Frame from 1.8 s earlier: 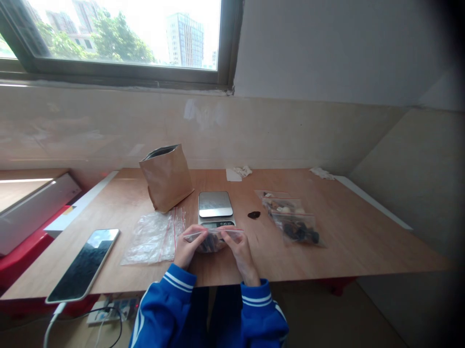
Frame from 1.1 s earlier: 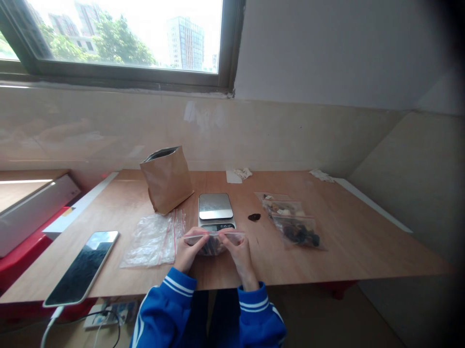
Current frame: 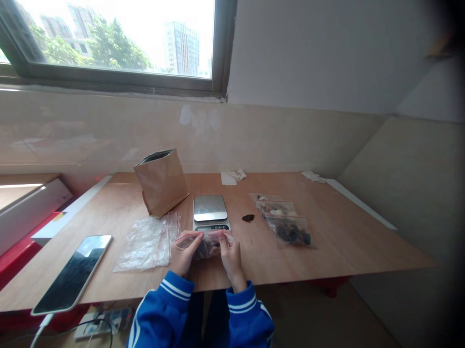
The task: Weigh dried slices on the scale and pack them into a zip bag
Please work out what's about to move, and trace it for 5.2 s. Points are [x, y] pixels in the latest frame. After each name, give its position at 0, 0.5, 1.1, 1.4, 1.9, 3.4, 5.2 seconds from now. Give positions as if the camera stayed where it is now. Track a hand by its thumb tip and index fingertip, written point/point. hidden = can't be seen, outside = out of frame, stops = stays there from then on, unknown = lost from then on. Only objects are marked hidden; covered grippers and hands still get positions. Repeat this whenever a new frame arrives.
clear zip bag of dried slices: [207, 246] [233, 227] [244, 200] stops
brown paper pouch: [162, 184] [162, 184] [162, 184] [162, 184] [166, 189] [172, 209] [177, 211]
single dark dried slice: [248, 217] hidden hidden hidden [207, 205] hidden hidden
left hand: [203, 237]/[202, 235] [190, 224]/[205, 232] [137, 216]/[130, 211] [159, 209]/[132, 198] [159, 213]/[154, 207] [160, 215]/[157, 209] [160, 216]/[158, 209]
right hand: [221, 232]/[211, 236] [261, 203]/[247, 215] [244, 208]/[240, 208] [246, 219]/[239, 217] [219, 201]/[214, 197] [192, 200]/[180, 201] [183, 218]/[172, 214]

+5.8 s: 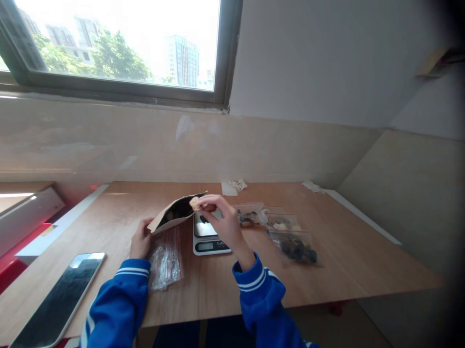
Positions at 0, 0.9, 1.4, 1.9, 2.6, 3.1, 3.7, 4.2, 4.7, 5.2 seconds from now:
brown paper pouch: [174, 213] [172, 209] [172, 210] [173, 214] [179, 225] [177, 225] [174, 219] [171, 205] [167, 199] [166, 199]
handful of mostly dark dried slices: [197, 204] [215, 219] [217, 215] stops
handful of tan and dark dried slices: hidden hidden hidden hidden hidden hidden hidden [223, 224] [203, 230] [208, 226]
right hand: [205, 211]/[202, 206] [224, 216]/[224, 204] [226, 212]/[221, 204] [197, 197]/[185, 200] [170, 237]/[166, 224] unknown

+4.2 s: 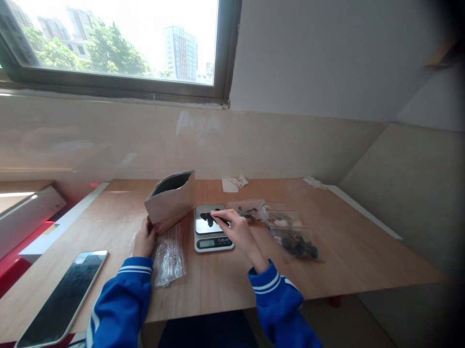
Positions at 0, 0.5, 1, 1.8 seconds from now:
handful of tan and dark dried slices: [224, 222] [204, 227] [208, 224] [211, 225]
right hand: [220, 219]/[211, 213] [208, 231]/[194, 229] [220, 222]/[220, 214] [229, 214]/[227, 204]

